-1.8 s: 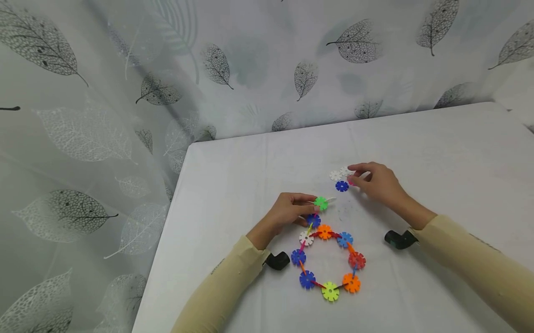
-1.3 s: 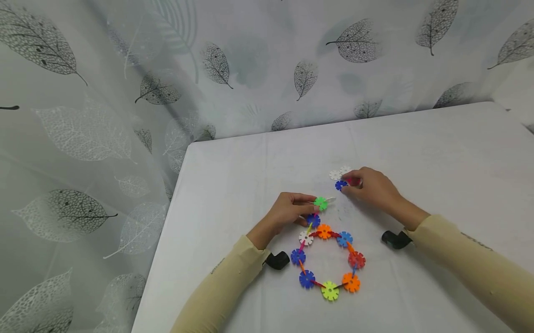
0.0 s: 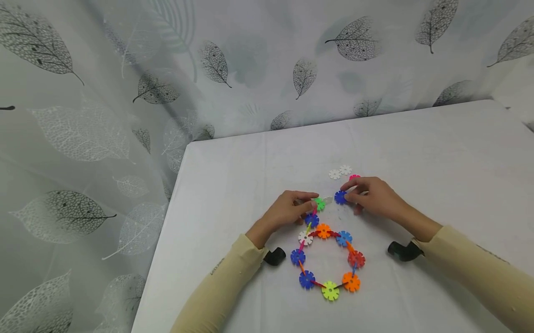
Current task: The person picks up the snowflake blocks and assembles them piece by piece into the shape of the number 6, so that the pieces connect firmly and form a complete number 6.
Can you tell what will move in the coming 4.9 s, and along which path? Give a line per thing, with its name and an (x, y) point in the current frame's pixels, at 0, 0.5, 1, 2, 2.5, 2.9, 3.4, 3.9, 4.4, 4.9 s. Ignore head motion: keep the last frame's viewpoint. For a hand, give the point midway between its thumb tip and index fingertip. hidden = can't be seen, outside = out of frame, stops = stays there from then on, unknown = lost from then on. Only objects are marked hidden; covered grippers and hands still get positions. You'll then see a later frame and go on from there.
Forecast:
right hand: (346, 195) (345, 194) (344, 195) (342, 198) (341, 197) (342, 195) (351, 174) (355, 158) (347, 169) (349, 172)

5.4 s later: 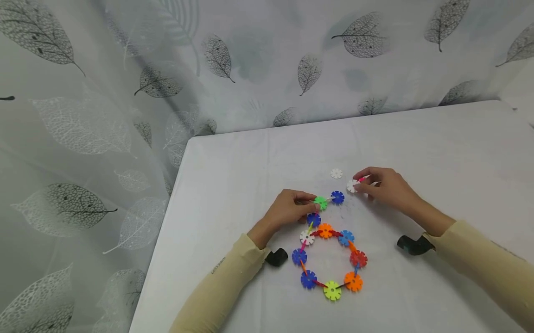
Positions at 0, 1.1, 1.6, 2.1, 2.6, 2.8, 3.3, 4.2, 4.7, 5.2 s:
white snowflake block: (352, 186) (349, 199) (348, 199) (350, 197) (348, 198) stops
left hand: (321, 205) (331, 193) stops
right hand: (357, 185) (355, 196) (354, 196) (356, 194) (354, 196) (354, 197) (353, 199) (351, 199) (349, 199) (349, 194)

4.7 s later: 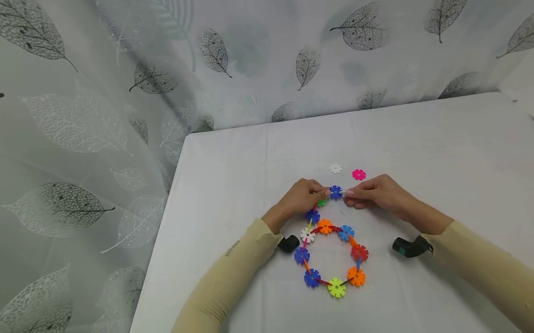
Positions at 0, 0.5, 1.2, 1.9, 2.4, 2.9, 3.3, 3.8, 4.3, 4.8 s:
pink snowflake block: (359, 174) (359, 174) (359, 174) (358, 175) (359, 180) (362, 192) (361, 196) (359, 195) (357, 197) (355, 198)
right hand: (349, 195) (349, 189) (375, 151) (365, 168) (363, 180) (364, 189) (363, 193) (362, 192) (360, 195) (359, 195)

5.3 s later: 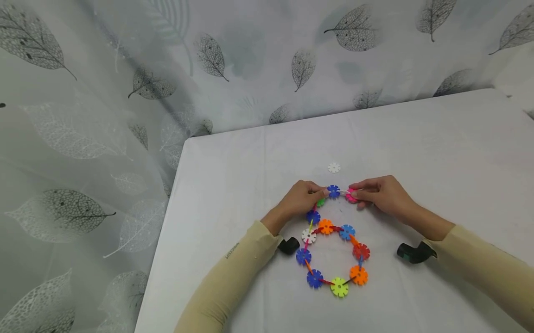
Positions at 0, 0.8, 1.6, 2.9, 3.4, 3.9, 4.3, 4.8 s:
blue snowflake block: (334, 191) (333, 192) (322, 192) stops
white snowflake block: (343, 193) (342, 193) (331, 193) stops
pink snowflake block: (351, 195) (352, 195) (340, 195) stops
white snowflake block: (334, 167) (334, 167) (334, 167) (348, 177) (354, 193) (353, 195) (350, 194) (349, 193)
left hand: (331, 193) (330, 191) (321, 193) stops
right hand: (355, 191) (364, 161) (346, 160) (354, 177) (360, 194) (358, 196) stops

